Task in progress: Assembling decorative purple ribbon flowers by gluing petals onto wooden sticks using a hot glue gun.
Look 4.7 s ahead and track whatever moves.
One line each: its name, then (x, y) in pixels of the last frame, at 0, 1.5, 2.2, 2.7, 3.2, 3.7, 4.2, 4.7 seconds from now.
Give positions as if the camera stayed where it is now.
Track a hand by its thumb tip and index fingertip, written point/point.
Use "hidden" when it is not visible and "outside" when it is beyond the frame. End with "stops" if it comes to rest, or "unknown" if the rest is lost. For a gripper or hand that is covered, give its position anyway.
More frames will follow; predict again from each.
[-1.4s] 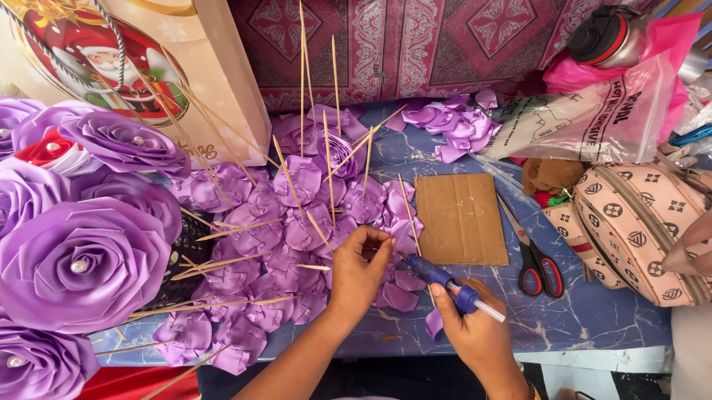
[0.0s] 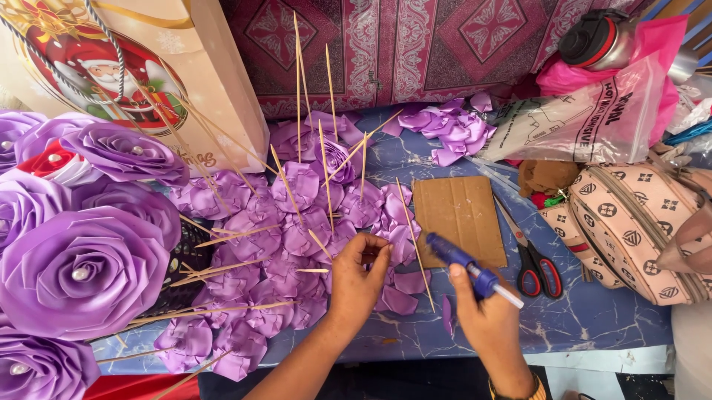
blue hot glue gun: (467, 270) (477, 220) stops
wooden flower stick: (415, 244) (416, 244) (465, 296) (455, 297) stops
purple ribbon petal: (387, 264) (391, 273) (396, 257) (391, 256) (393, 254) (400, 251) (397, 254) (386, 245)
left hand: (388, 248)/(388, 250) (379, 278)/(379, 277) (382, 254)/(387, 256) (377, 250)/(385, 250) (368, 243)/(383, 233) (390, 271)/(394, 267) (382, 264)/(382, 266) (371, 255)/(374, 259)
right hand: (456, 273)/(463, 280) (408, 219)/(406, 222) (431, 285)/(425, 278) (420, 291)/(418, 285) (419, 290)/(416, 284) (424, 288)/(418, 283) (417, 287)/(414, 279) (398, 273)/(397, 265)

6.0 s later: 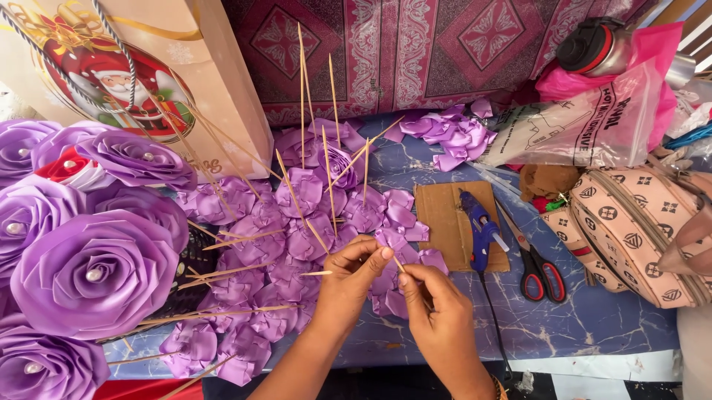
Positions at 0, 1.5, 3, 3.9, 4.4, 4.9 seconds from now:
blue hot glue gun: (481, 224) (481, 224) (481, 224) (461, 276) (450, 290) (486, 230)
wooden flower stick: (428, 306) (436, 304) (404, 301) stops
purple ribbon petal: hidden hidden (391, 242) (400, 249) (398, 245) (403, 257)
right hand: (404, 282)/(400, 271) (419, 285)/(409, 280) (485, 261)/(508, 265) (451, 278)/(456, 280) (442, 296)/(455, 308) (472, 239)/(479, 251)

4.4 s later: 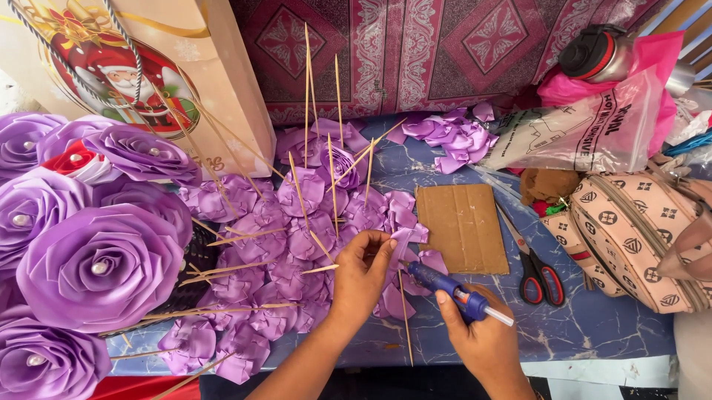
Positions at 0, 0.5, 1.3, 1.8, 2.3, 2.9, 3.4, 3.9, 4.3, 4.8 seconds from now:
blue hot glue gun: (451, 291) (486, 232) (511, 236) stops
wooden flower stick: (404, 302) (404, 302) (400, 295) (441, 295) (426, 301) (425, 319) (422, 316) (419, 316) (417, 327) (425, 324)
purple ribbon petal: hidden hidden (390, 217) (433, 230) hidden hidden hidden hidden hidden hidden
purple ribbon petal: (399, 246) (404, 257) (380, 289) (402, 266) (407, 249) (402, 254) (407, 250) (408, 253) (412, 253) (418, 246)
left hand: (392, 243)/(393, 244) (393, 252)/(397, 246) (365, 288)/(372, 272) (388, 262)/(392, 262) (399, 238)/(405, 234) (377, 263)/(399, 229) (407, 261)/(400, 226) (406, 255)/(398, 233) (422, 285)/(408, 208) (428, 263)/(415, 223)
right hand: (443, 297)/(455, 309) (473, 241)/(479, 253) (392, 252)/(399, 259) (437, 280)/(440, 275) (422, 299)/(423, 287) (415, 298)/(416, 290) (413, 297)/(413, 291) (410, 301)/(407, 292) (413, 304)/(411, 296) (420, 301)/(418, 293)

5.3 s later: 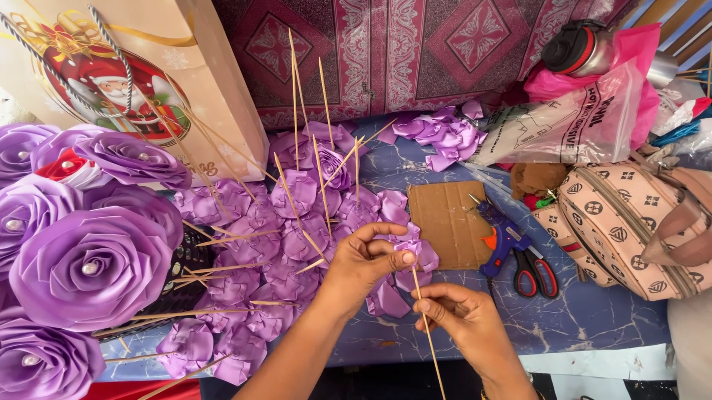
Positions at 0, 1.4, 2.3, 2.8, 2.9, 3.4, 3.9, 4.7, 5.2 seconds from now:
wooden flower stick: (425, 318) (412, 315) (383, 275) stops
purple ribbon petal: (407, 247) (391, 240) hidden hidden hidden hidden hidden hidden hidden
purple ribbon petal: hidden (423, 256) (422, 253) (425, 242) (424, 244) (395, 258) (414, 232) (404, 240) (408, 246)
left hand: (410, 257)/(407, 233) (400, 248)/(380, 215) (413, 261)/(413, 259) (414, 232)/(412, 234) (412, 239)/(407, 239) (396, 251)/(388, 263) (395, 253)/(401, 251) (407, 260)/(390, 252) (408, 265)/(392, 240)
right hand: (419, 305)/(413, 294) (408, 308)/(403, 299) (484, 260)/(499, 257) (417, 268)/(429, 247) (423, 258)/(424, 251) (404, 271)/(403, 250) (430, 251)/(427, 245) (423, 263)/(423, 252) (417, 270)/(423, 248)

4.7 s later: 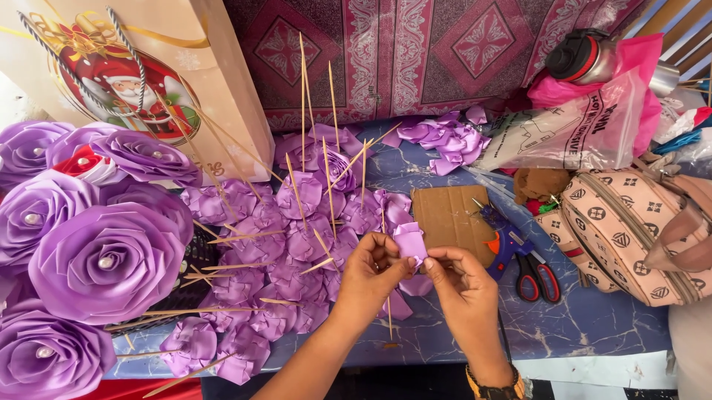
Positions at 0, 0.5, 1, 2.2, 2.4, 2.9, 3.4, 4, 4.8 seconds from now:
blue hot glue gun: (507, 237) (507, 237) (507, 237) (509, 238) (512, 239) (490, 281) (473, 295) (472, 294) (493, 294)
purple ribbon petal: (409, 242) (414, 248) (437, 242) (403, 266) (402, 265) (404, 263) (400, 267) (403, 268) (415, 247)
left hand: (412, 261)/(395, 254) (412, 266)/(397, 241) (421, 266)/(421, 265) (399, 268)/(399, 272) (397, 268)/(397, 272) (397, 260)/(397, 262) (396, 263)/(396, 264) (399, 265)/(399, 267) (395, 248)/(401, 248)
right hand: (428, 265)/(428, 254) (422, 272)/(428, 250) (431, 261)/(446, 242) (490, 255)/(502, 274) (500, 260)/(507, 271) (492, 281)/(470, 290) (480, 292)/(466, 317) (480, 293)/(472, 322) (498, 294)/(474, 306)

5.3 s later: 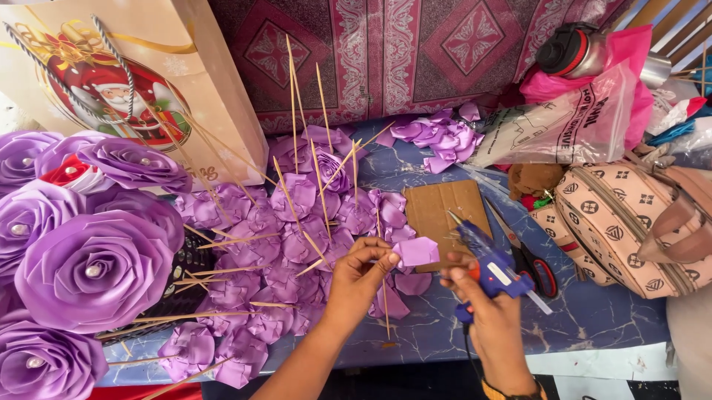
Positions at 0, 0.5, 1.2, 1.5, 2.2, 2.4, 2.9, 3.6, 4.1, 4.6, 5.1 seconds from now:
blue hot glue gun: (492, 264) (504, 262) (444, 280) (454, 281) (440, 284) (437, 287) (465, 219) stops
wooden flower stick: (384, 278) (384, 278) (384, 278) (384, 278) (384, 278) (384, 278) (384, 278) (381, 272) (423, 282) (413, 298) (412, 308)
purple ribbon petal: (417, 252) (447, 248) (405, 250) (389, 244) (393, 259) (391, 260) (392, 260) (371, 288) (392, 265) (408, 250) (405, 250)
left hand: (395, 257)/(398, 257) (370, 272)/(373, 288) (405, 261)/(404, 267) (385, 250)/(388, 254) (390, 251)/(392, 251) (391, 250)/(393, 250) (384, 262)/(390, 251) (359, 290)/(360, 288) (380, 262)/(384, 262) (393, 230)/(404, 228) (393, 230)/(404, 229)
right hand: (454, 273)/(461, 270) (460, 254)/(468, 255) (424, 280)/(441, 266) (451, 287)/(444, 286) (434, 289)/(445, 312) (433, 293)/(449, 320) (451, 224)/(459, 235) (377, 218)/(382, 222) (426, 254)/(426, 248) (414, 276)/(411, 266) (410, 278)/(407, 269)

